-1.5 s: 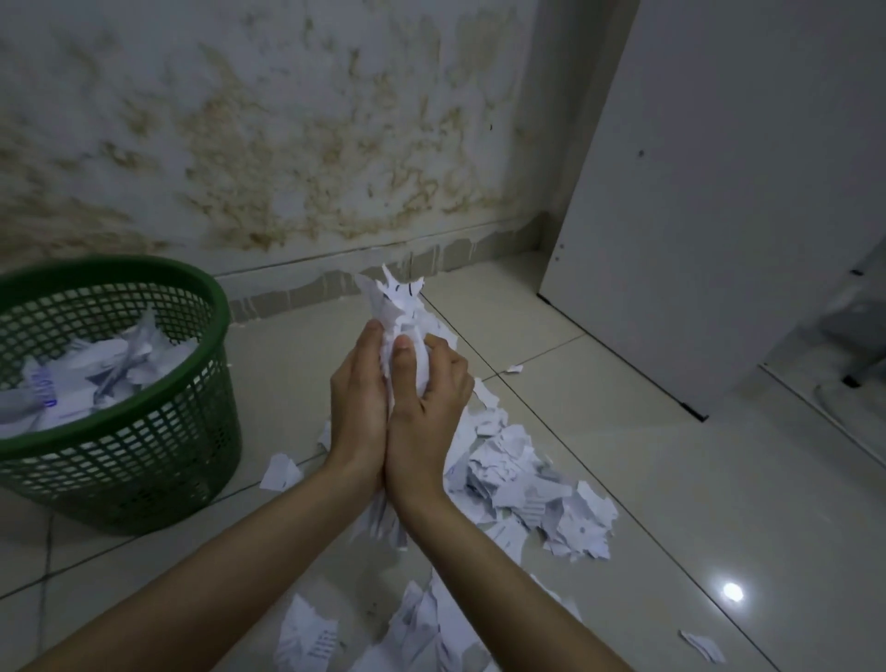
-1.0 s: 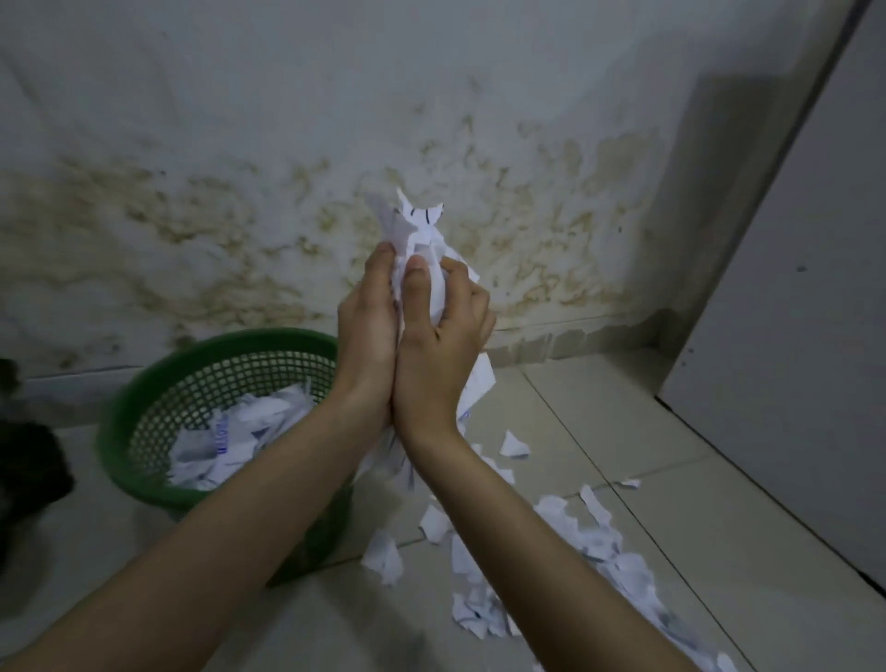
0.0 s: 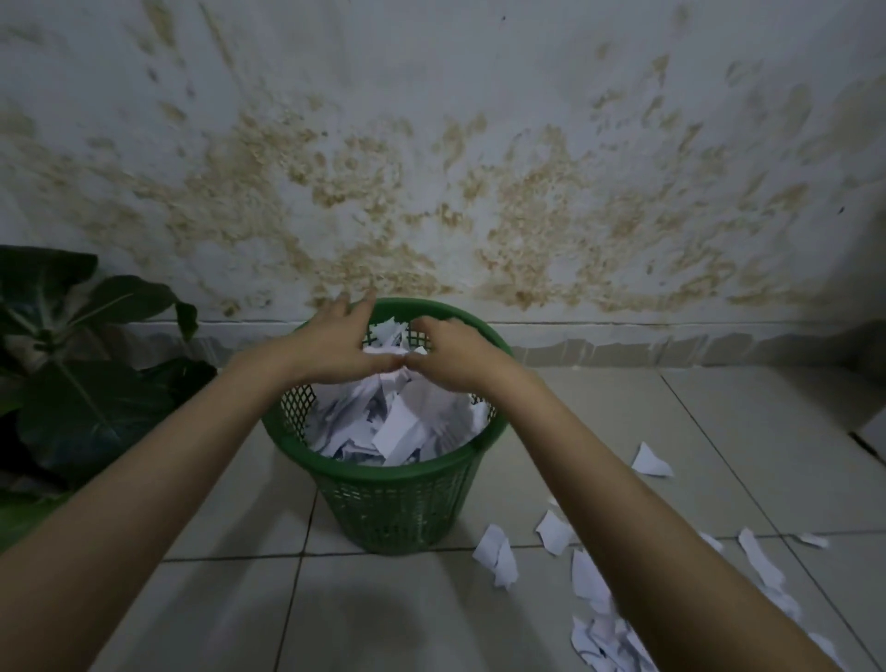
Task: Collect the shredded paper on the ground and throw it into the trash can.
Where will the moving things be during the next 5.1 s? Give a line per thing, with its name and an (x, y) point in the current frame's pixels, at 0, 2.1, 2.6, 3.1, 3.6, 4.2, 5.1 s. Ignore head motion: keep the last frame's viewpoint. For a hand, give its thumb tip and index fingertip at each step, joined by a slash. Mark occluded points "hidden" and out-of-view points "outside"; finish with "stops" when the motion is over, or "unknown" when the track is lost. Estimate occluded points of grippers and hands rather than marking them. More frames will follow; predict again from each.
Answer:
handful of torn white paper: (396, 409) (401, 429) (392, 439) (375, 424) (386, 400) (358, 399) (358, 399)
pile of torn white paper scraps: (616, 617) (616, 617) (616, 617) (616, 617) (616, 617) (616, 617) (677, 622)
left hand: (403, 359)/(374, 286) (357, 487)/(372, 397) (376, 524)/(375, 429) (391, 497)/(350, 461) (399, 438)/(376, 415) (562, 385)/(547, 356) (601, 506)/(606, 462)
right hand: (396, 356)/(409, 318) (410, 484)/(428, 407) (434, 498)/(418, 425) (408, 476)/(414, 439) (382, 422)/(394, 404) (578, 385)/(576, 383) (640, 506)/(637, 470)

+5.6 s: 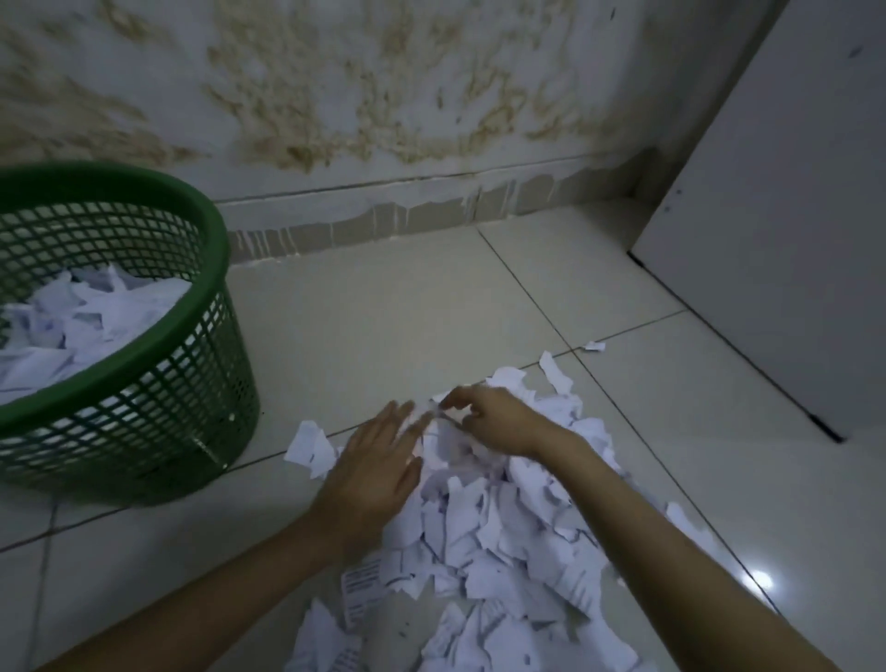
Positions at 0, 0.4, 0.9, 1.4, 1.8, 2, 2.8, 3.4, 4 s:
pile of torn white paper scraps: (498, 520) (503, 525) (520, 511) (516, 546) (513, 588) (501, 563) (516, 559) (501, 561) (511, 580)
left hand: (429, 449)/(425, 421) (414, 504)/(369, 440) (452, 428)/(428, 401) (458, 509)/(442, 453) outside outside outside outside/(394, 597) (453, 578)/(422, 479)
right hand: (470, 414)/(444, 402) (561, 395)/(539, 390) (600, 360)/(595, 346) (575, 449)/(540, 423) outside outside (684, 671)/outside outside/(629, 621) (628, 572)/(670, 533)

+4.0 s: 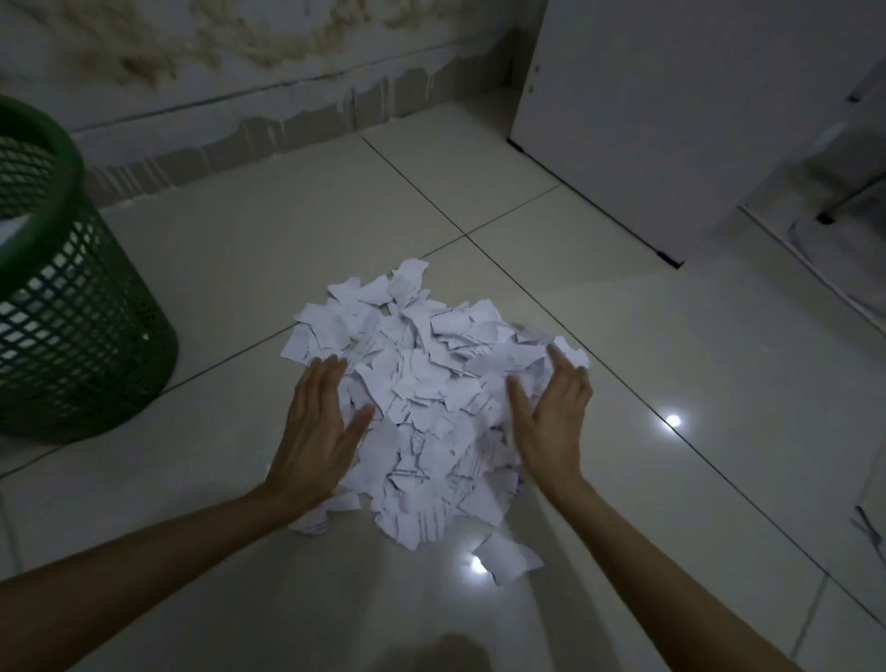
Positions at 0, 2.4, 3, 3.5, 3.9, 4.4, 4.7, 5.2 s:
pile of torn white paper scraps: (422, 402) (237, 370) (237, 370) (237, 370) (237, 370) (393, 395) (397, 427) (415, 456)
left hand: (371, 403)/(342, 355) outside outside outside (294, 223)/(311, 210) (332, 312)/(346, 264) (357, 369)/(380, 336) (349, 563)/(376, 443)
right hand: (508, 374)/(545, 349) outside outside outside (368, 246)/(359, 227) (401, 281)/(389, 263) (395, 341)/(390, 316) (482, 550)/(530, 414)

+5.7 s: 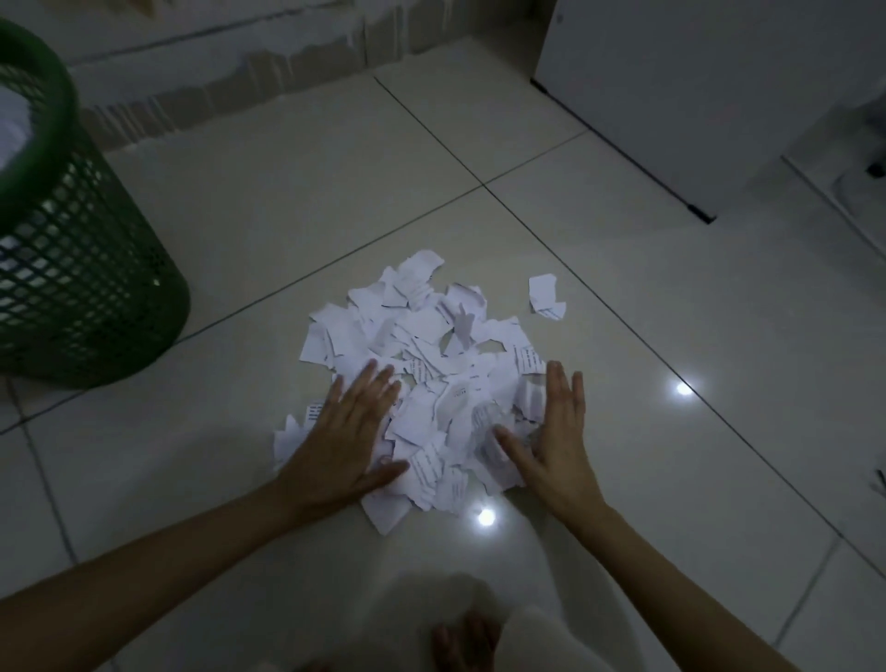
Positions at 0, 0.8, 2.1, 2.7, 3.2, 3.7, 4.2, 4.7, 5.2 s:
handful of torn white paper: hidden (416, 375) (350, 183) outside outside stops
pile of torn white paper scraps: (429, 388) (240, 284) (240, 284) (240, 284) (240, 284) (240, 284) (240, 284) (413, 340) (409, 329)
right hand: (500, 429)/(549, 359) (415, 357)/(416, 329) (324, 161)/(324, 173) outside outside outside (337, 104)/(304, 93) (518, 304)/(534, 280) (425, 229)/(432, 215)

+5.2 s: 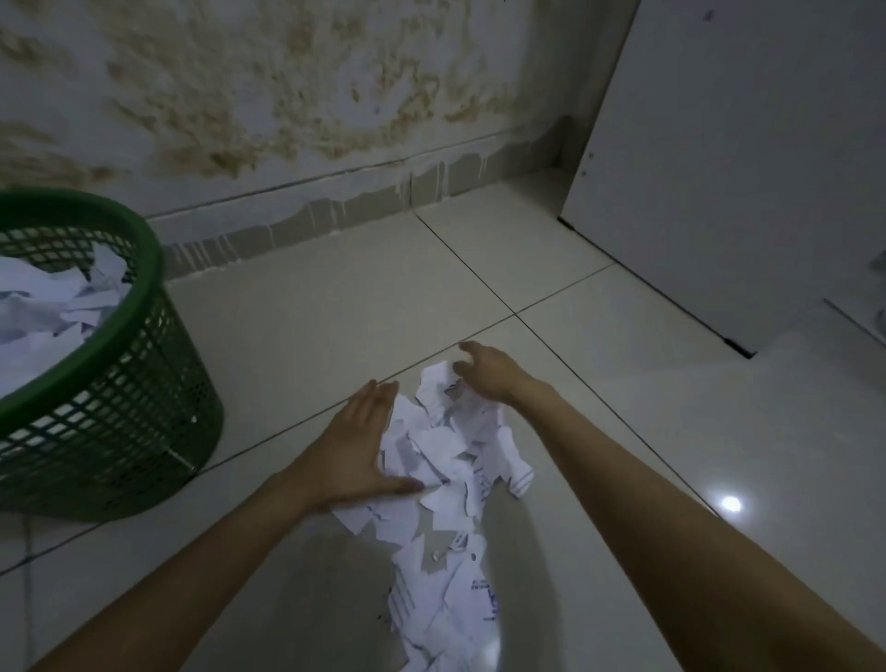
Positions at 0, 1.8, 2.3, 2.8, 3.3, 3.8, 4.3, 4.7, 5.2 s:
handful of torn white paper: hidden hidden (413, 481) (405, 474) (396, 424) (324, 331) outside outside outside
pile of torn white paper scraps: (440, 478) (426, 549) (428, 615) (395, 660) stops
left hand: (431, 488)/(394, 375) (341, 559)/(305, 486) (394, 476)/(389, 439) unknown
right hand: (458, 363)/(465, 346) (486, 515)/(544, 453) (418, 479)/(429, 433) (395, 445)/(389, 424) (390, 401)/(385, 412) (327, 304)/(311, 329) outside outside/(7, 255) (23, 184)/(45, 167)

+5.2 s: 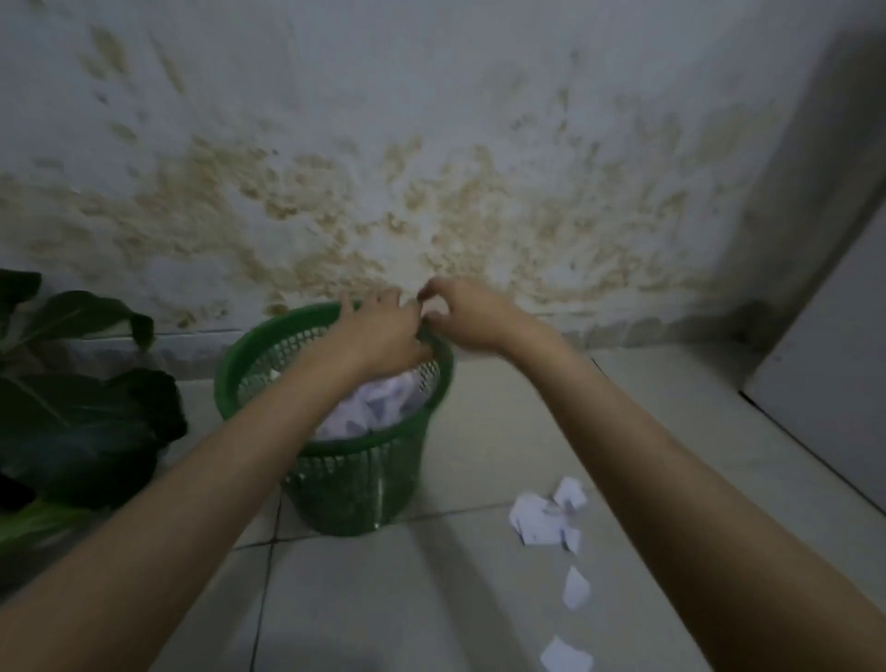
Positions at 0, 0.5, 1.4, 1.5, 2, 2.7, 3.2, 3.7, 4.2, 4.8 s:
pile of torn white paper scraps: (556, 554) (556, 554) outside outside outside outside outside (574, 661) (562, 638) (550, 621)
left hand: (439, 342)/(419, 301) (544, 489)/(537, 463) outside outside outside outside/(546, 615) outside/(552, 607) outside/(526, 585) (533, 671)/(521, 571) (537, 655)/(526, 656)
right hand: (419, 309)/(418, 297) (608, 470)/(595, 464) outside outside outside (620, 621)/(592, 604) outside/(572, 591) outside/(605, 611) outside/(553, 579) (516, 649)/(529, 632)

